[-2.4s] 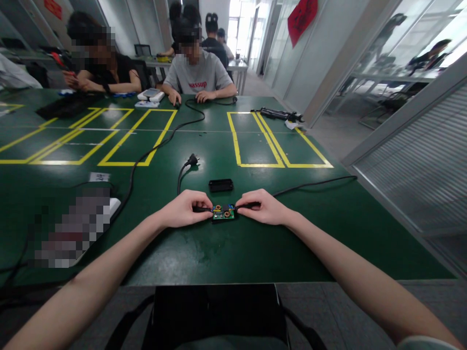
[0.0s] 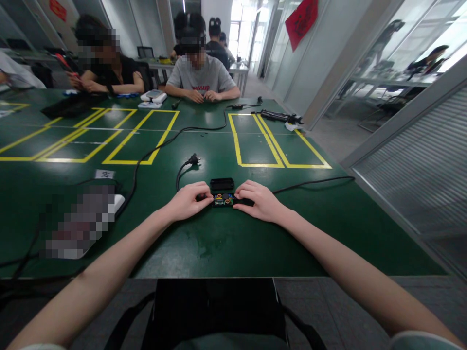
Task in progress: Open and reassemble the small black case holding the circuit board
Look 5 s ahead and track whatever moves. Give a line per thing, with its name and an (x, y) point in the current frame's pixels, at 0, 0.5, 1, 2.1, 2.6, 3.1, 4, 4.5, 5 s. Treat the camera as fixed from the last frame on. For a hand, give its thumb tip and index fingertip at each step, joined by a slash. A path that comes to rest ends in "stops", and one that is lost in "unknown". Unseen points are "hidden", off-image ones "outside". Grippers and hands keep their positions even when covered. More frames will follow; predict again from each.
black plastic case lid: (222, 184) (222, 184) (223, 188) (223, 191) (223, 194) (223, 196) (224, 198) stops
left hand: (213, 198)/(207, 204) (208, 190)/(210, 189) (209, 189)/(211, 190) (211, 190)/(210, 190) (209, 196)/(210, 195) (212, 193)/(211, 194) (216, 197)/(219, 196) (221, 202)/(220, 198) (222, 207)/(218, 199)
right hand: (232, 207)/(237, 205) (235, 191)/(227, 187) (235, 192)/(234, 191) (235, 189)/(234, 184) (233, 192)/(235, 193) (234, 196)/(232, 194) (232, 208)/(229, 197) (231, 209)/(231, 200) (227, 211)/(225, 200)

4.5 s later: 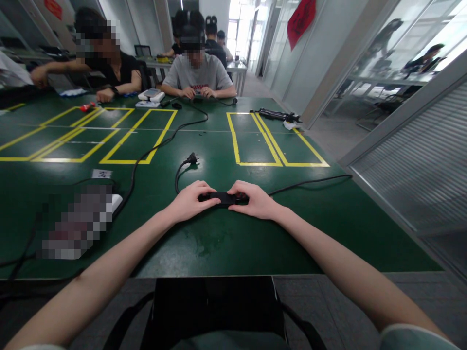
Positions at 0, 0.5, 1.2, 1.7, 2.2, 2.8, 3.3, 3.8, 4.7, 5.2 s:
circuit board with black power cord: (223, 200) (224, 201) (223, 202) (225, 201) (228, 202) (224, 203) (221, 200) (225, 203) (331, 139) (301, 161)
black plastic case lid: (223, 197) (224, 199) (223, 200) (225, 198) (228, 201) (224, 201) (221, 197) (225, 201) (331, 138) (301, 159)
black plastic case base: (223, 205) (224, 206) (223, 204) (225, 204) (228, 206) (224, 207) (221, 203) (225, 207) (330, 142) (300, 163)
left hand: (219, 201)/(218, 198) (221, 206)/(217, 198) (223, 208)/(215, 206) (221, 207)/(216, 201) (219, 205)/(229, 192) (216, 207)/(217, 202) (222, 205)/(217, 199) (224, 208)/(221, 199) (215, 197)/(221, 183) (213, 198)/(217, 184)
right hand: (229, 208)/(229, 199) (226, 210)/(224, 199) (226, 207)/(228, 205) (227, 206)/(236, 206) (228, 195)/(243, 206) (225, 212)/(219, 197) (224, 206)/(219, 195) (228, 210)/(227, 200) (322, 141)/(333, 147) (294, 165)/(301, 164)

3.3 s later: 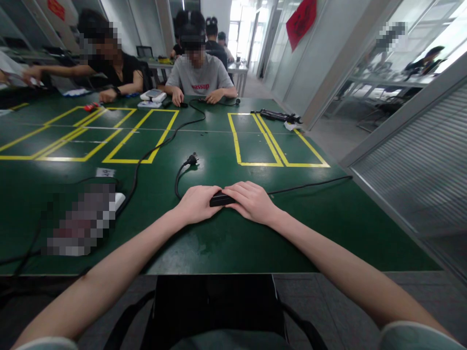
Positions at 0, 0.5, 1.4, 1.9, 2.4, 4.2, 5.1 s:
circuit board with black power cord: (223, 199) (227, 202) (332, 140) (301, 161) (300, 161) (282, 169) (234, 203)
black plastic case lid: (222, 196) (226, 200) (332, 138) (302, 159) (304, 156) (289, 170) (230, 193)
black plastic case base: (223, 202) (227, 206) (331, 143) (300, 163) (299, 164) (276, 175) (231, 222)
left hand: (223, 204)/(219, 198) (225, 207)/(222, 199) (216, 197)/(222, 182) (214, 197)/(219, 184) (215, 199)/(220, 181) (219, 200)/(222, 188) (226, 221)/(227, 199)
right hand: (225, 205)/(221, 194) (230, 209)/(228, 199) (322, 142)/(333, 147) (295, 165)/(302, 164) (305, 158)/(305, 159) (277, 173)/(281, 171) (231, 211)/(228, 201)

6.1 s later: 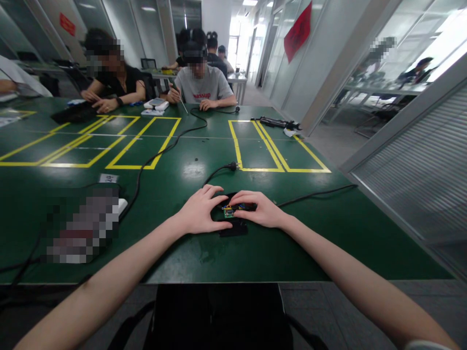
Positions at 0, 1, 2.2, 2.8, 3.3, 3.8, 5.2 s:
black plastic case base: (233, 228) (233, 228) (229, 212) stops
left hand: (231, 227)/(228, 200) (220, 203)/(220, 202) (218, 208)/(217, 209) (218, 204)/(216, 205) (216, 203)/(217, 208) (216, 203)/(213, 210) (215, 198)/(220, 193)
right hand: (233, 215)/(228, 210) (234, 204)/(231, 197) (241, 206)/(239, 209) (239, 204)/(237, 204) (241, 206)/(237, 206) (243, 207)/(236, 207) (237, 199)/(231, 193)

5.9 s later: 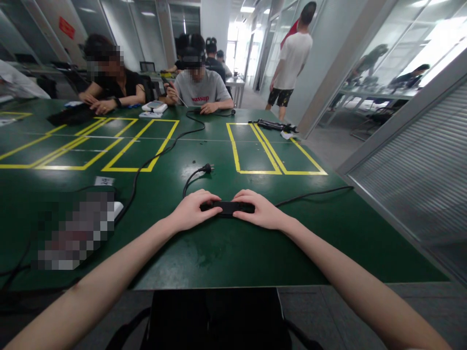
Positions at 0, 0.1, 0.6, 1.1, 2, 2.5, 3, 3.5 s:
circuit board with black power cord: (228, 209) (228, 209) (226, 214) (233, 214) (230, 214) (231, 216) (231, 216) (257, 176)
black plastic case lid: (228, 207) (228, 207) (226, 211) (233, 211) (230, 211) (230, 214) (231, 214) (257, 174)
black plastic case base: (228, 214) (228, 214) (226, 218) (233, 219) (230, 217) (231, 220) (231, 221) (256, 179)
left hand: (221, 210)/(221, 204) (224, 212)/(219, 206) (231, 224)/(215, 218) (227, 222)/(228, 211) (228, 219)/(223, 213) (230, 222)/(227, 214) (229, 222)/(226, 212) (225, 212)/(233, 201)
right hand: (232, 215)/(230, 208) (232, 217)/(231, 209) (230, 216)/(230, 213) (233, 200)/(231, 203) (228, 221)/(229, 211) (229, 223)/(232, 215) (235, 225)/(234, 213) (256, 179)/(266, 181)

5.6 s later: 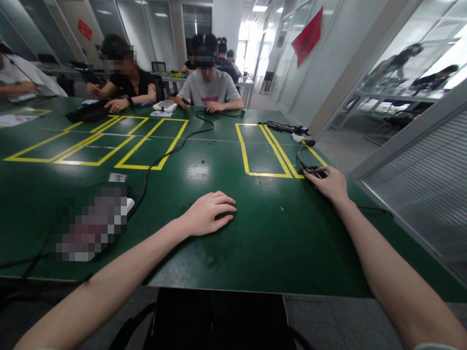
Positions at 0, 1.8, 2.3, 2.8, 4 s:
circuit board with black power cord: (312, 172) hidden (247, 200) (232, 217) (230, 209)
black plastic case lid: (319, 174) hidden (243, 192) (231, 206) (231, 196)
black plastic case base: (310, 176) hidden (243, 209) (232, 228) (232, 228)
left hand: (232, 216)/(236, 214) (232, 218)/(236, 218) (234, 219)/(237, 205) (232, 228)/(234, 206) (228, 216)/(232, 202)

